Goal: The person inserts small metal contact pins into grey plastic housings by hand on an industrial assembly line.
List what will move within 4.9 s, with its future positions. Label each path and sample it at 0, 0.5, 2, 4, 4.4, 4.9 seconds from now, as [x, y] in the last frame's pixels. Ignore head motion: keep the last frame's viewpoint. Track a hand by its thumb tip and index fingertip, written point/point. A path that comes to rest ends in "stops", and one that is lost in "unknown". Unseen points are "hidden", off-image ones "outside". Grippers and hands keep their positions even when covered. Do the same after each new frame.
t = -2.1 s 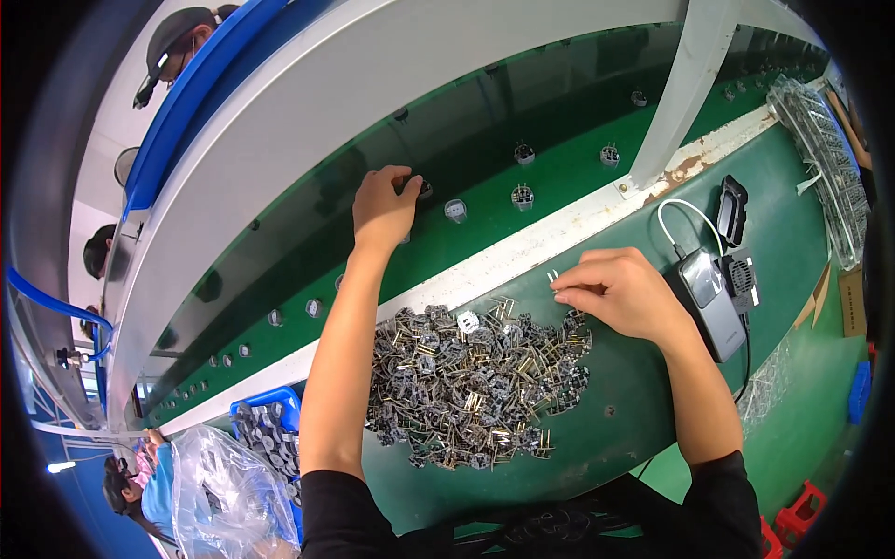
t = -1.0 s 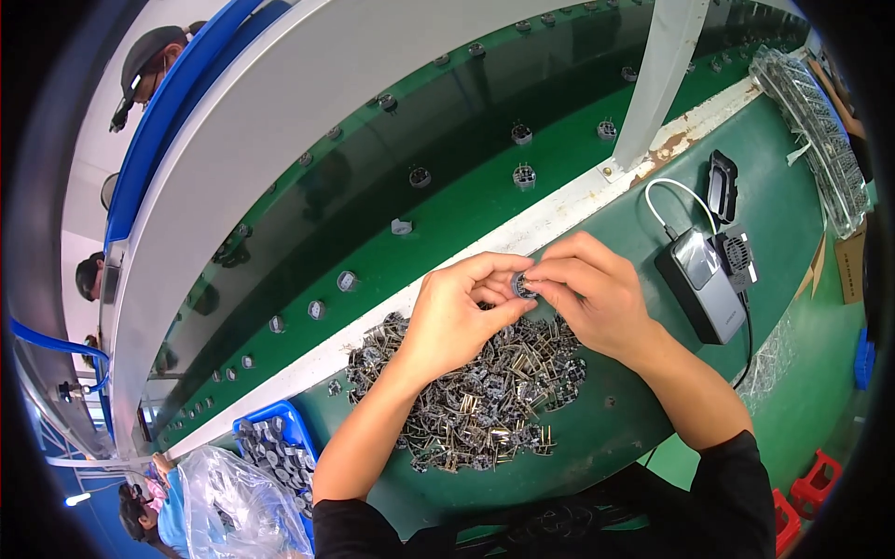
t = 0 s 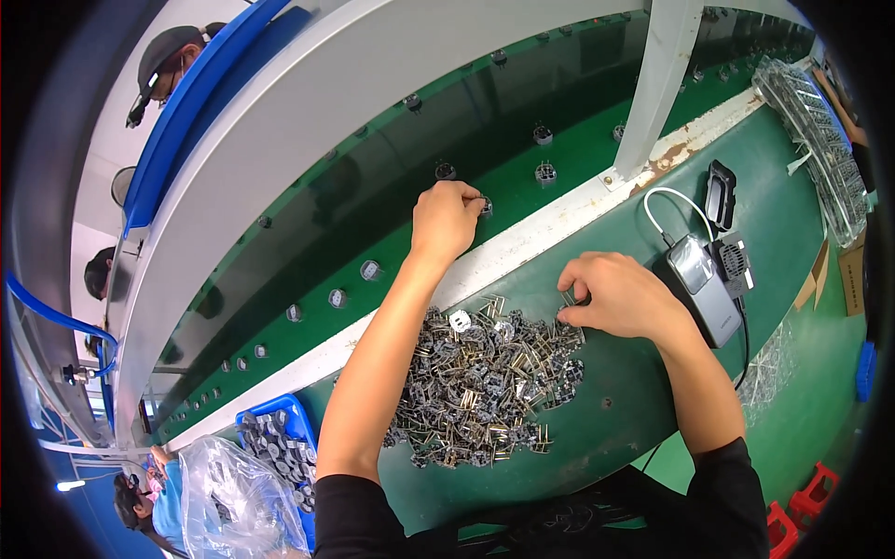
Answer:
grey plastic housing: [484, 207] [501, 174] stops
grey plastic housing: [427, 216] [439, 209] [431, 208] [399, 196] stops
grey plastic housing: [371, 270] hidden hidden [431, 264] [385, 239] hidden
metal contact pin insert: [485, 205] [500, 171] stops
metal contact pin insert: [571, 296] [562, 265] [433, 207] [395, 195] stops
metal contact pin insert: hidden hidden hidden [425, 266] [380, 240] hidden
left hand: [481, 203]/[475, 196] [426, 209]/[420, 200] [433, 215]/[431, 200] [450, 278]/[450, 240] [387, 243]/[389, 231] [391, 253]/[384, 234]
right hand: [567, 316]/[570, 289] [559, 281]/[543, 259] [522, 296]/[509, 272] [452, 261]/[448, 249] [488, 288]/[484, 272] [508, 286]/[495, 283]

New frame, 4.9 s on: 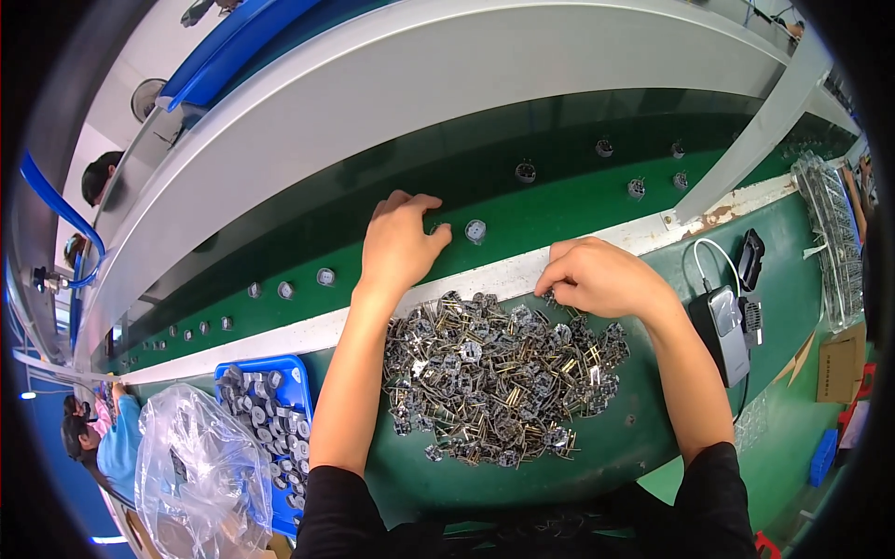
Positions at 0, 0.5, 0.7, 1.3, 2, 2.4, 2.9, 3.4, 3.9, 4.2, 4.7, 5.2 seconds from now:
grey plastic housing: [475, 231] [479, 241] [491, 226] [521, 251] [435, 240] [480, 221] stops
grey plastic housing: [390, 242] [390, 242] [390, 242] [390, 242] [390, 242] [390, 242] [451, 204] [523, 243] [525, 246] [522, 248] [455, 222] [512, 218]
metal contact pin insert: [548, 295] [547, 271] [554, 252] [534, 245] [436, 239] [480, 219] stops
metal contact pin insert: hidden [561, 307] [561, 307] [561, 307] [558, 306] [562, 310] [546, 287] [539, 244] [527, 250] [523, 250] [454, 222] [512, 216]
left hand: [442, 230]/[438, 209] [474, 248]/[484, 228] [494, 241]/[496, 214] [542, 273]/[514, 237] [427, 239]/[427, 231] [431, 230]/[417, 217] [450, 220]/[437, 203] [507, 274]/[510, 235] [519, 279]/[520, 244] [513, 273]/[519, 246] [438, 227]/[440, 213] [411, 231]/[409, 208]
right hand: [560, 292]/[546, 286] [551, 280]/[539, 275] [544, 269]/[540, 260] [539, 247]/[539, 235] [567, 305]/[556, 288] [573, 311]/[563, 299] [552, 295]/[537, 288] [536, 251]/[537, 233] [529, 260]/[529, 248] [525, 256]/[528, 245] [537, 317]/[538, 299] [555, 315]/[549, 306]

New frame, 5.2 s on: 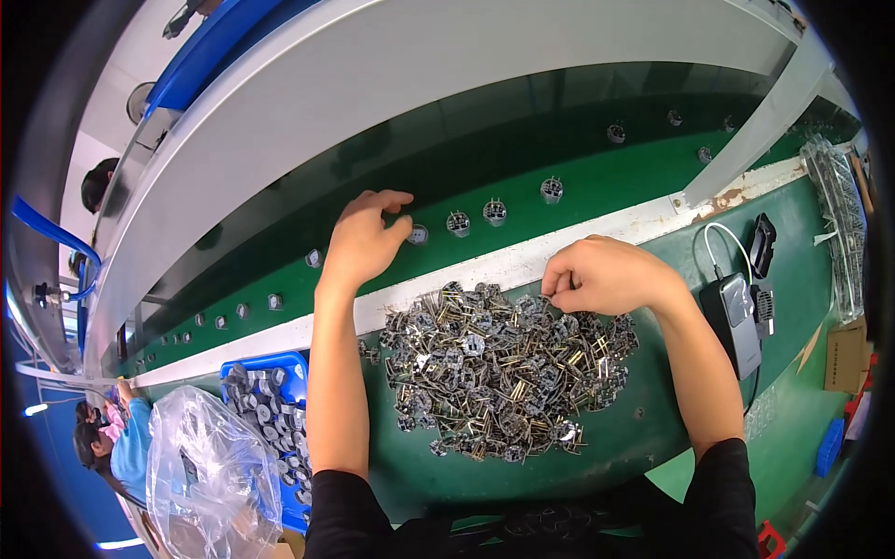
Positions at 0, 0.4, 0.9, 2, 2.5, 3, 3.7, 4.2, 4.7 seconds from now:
grey plastic housing: [417, 235] [421, 229] [477, 225] [456, 210] [451, 226] stops
grey plastic housing: [307, 275] [307, 275] [307, 275] [307, 275] [307, 275] [417, 223] [523, 253] [524, 252] [439, 223]
metal contact pin insert: hidden hidden [552, 232] [460, 209] [451, 223] stops
metal contact pin insert: hidden hidden hidden hidden [544, 272] [535, 258] [527, 247] [525, 247] [440, 221]
left hand: [411, 219]/[408, 196] [425, 243]/[424, 218] [486, 245]/[486, 211] [459, 210]/[462, 195] [395, 210]/[394, 185] [421, 236]/[416, 210] [521, 274]/[520, 227] [524, 268]/[522, 227] [434, 222]/[431, 211]
right hand: [561, 303]/[555, 294] [589, 303]/[598, 293] [560, 239]/[548, 224] [540, 264]/[537, 253] [556, 272]/[541, 266] [543, 262]/[535, 253] [535, 244]/[541, 229] [534, 247]/[540, 237] [553, 297]/[553, 277]

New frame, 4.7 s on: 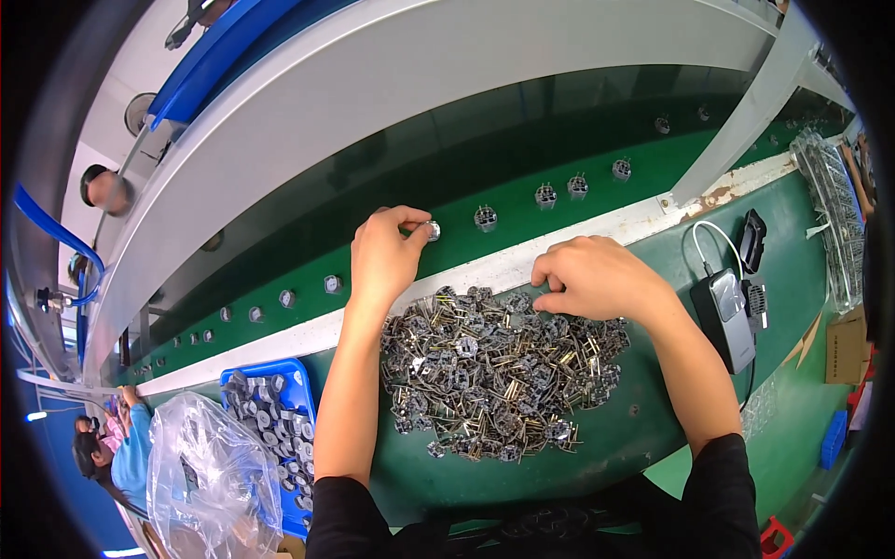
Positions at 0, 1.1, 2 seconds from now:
grey plastic housing: hidden [428, 215] [496, 256]
metal contact pin insert: hidden [527, 254] [507, 256]
left hand: [426, 229]/[423, 219] [440, 229]/[439, 197] [509, 274]/[512, 228]
right hand: [544, 299]/[544, 280] [534, 256]/[532, 246] [516, 254]/[518, 244]

